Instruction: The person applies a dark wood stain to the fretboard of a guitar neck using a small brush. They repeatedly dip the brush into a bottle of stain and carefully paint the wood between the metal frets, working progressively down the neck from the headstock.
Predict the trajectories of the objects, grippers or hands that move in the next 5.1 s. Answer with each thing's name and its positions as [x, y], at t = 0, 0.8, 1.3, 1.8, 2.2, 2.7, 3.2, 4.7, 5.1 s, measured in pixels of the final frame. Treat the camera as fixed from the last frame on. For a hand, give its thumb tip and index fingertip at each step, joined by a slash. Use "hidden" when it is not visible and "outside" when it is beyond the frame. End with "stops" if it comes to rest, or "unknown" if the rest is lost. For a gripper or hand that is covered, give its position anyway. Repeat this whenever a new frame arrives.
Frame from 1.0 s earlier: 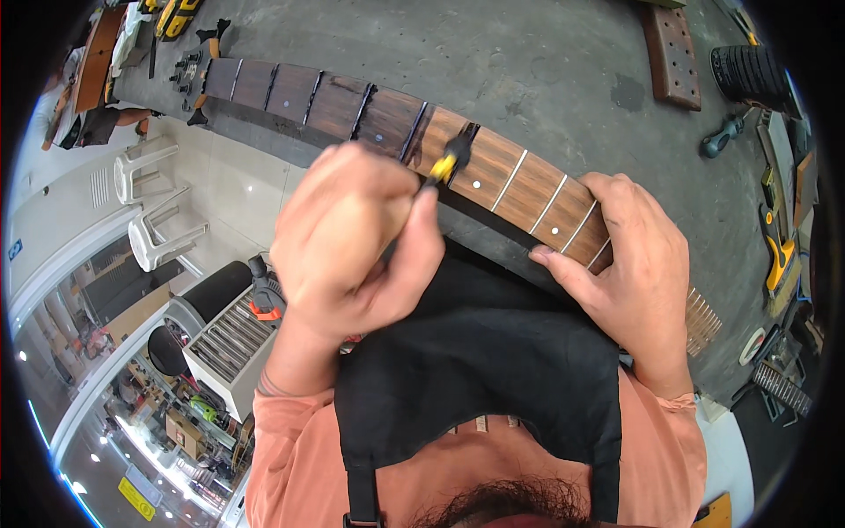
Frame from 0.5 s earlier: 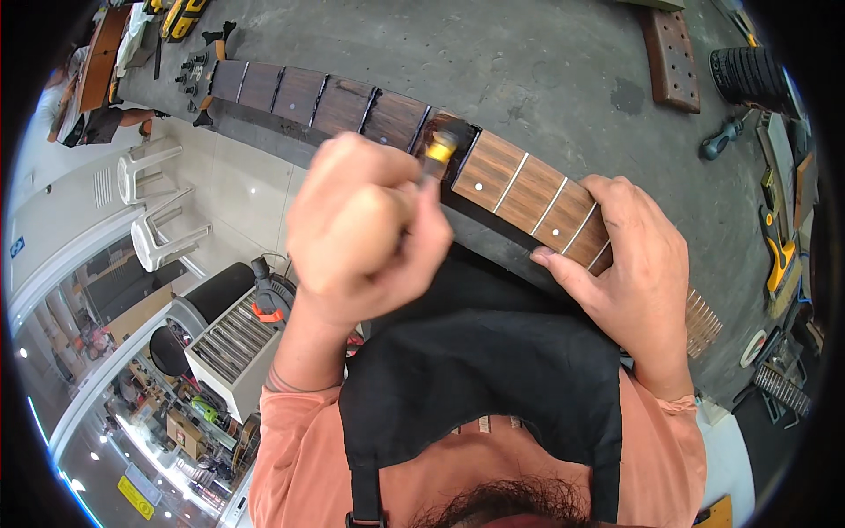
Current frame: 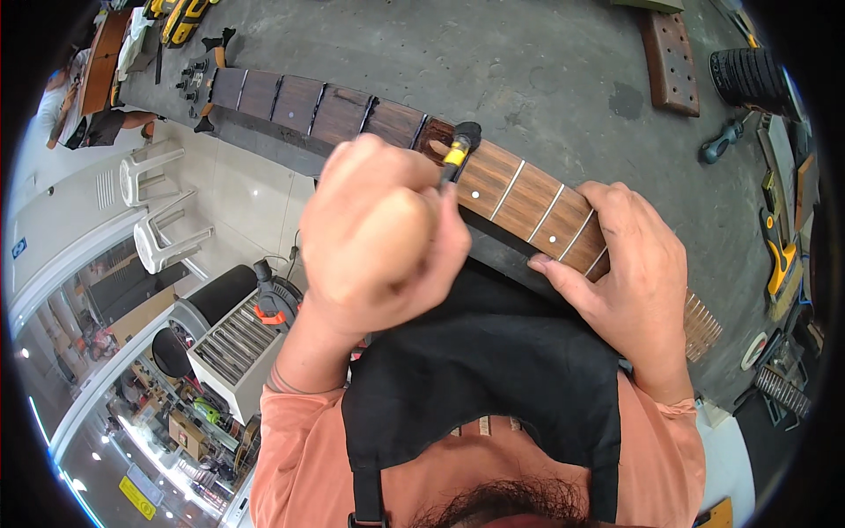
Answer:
small brush with yellow band and black tip: [448, 176] [401, 188] [392, 205] [390, 215] [411, 229] [406, 180] [404, 168] [390, 214] [431, 196]
left hand: [421, 173]/[405, 209] [407, 201]/[389, 231] [403, 219]/[385, 246] [399, 229]/[378, 259] [406, 235]/[388, 265] [412, 200]/[392, 234] [415, 188]/[400, 219] [390, 222]/[361, 245] [421, 206]/[424, 232]
right hand: [547, 260]/[583, 195] [547, 261]/[585, 195] [547, 263]/[588, 192] [549, 261]/[588, 193] [549, 259]/[587, 192] [548, 264]/[588, 192] [548, 261]/[586, 197] [565, 267]/[588, 183] [563, 271]/[582, 181]

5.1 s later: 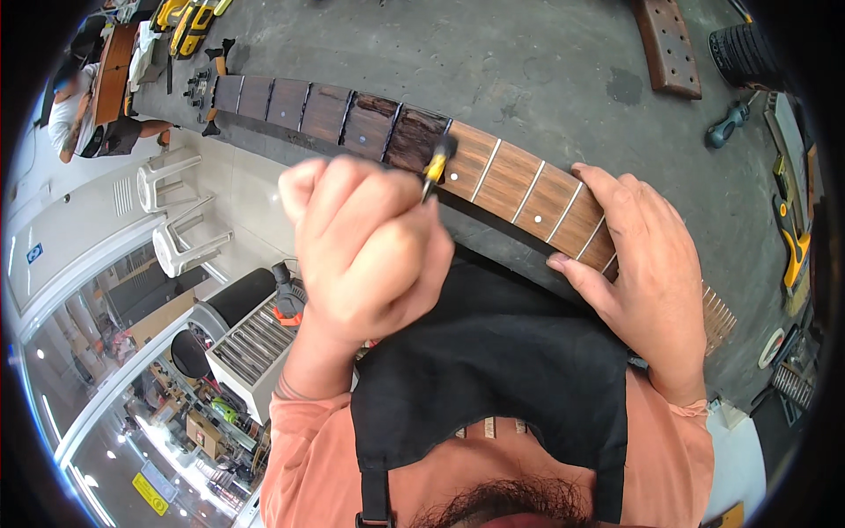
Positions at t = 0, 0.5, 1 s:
small brush with yellow band and black tip: [429, 189] [437, 169] [414, 226]
left hand: [422, 200]/[420, 223] [433, 196]/[421, 223] [405, 232]/[405, 264]

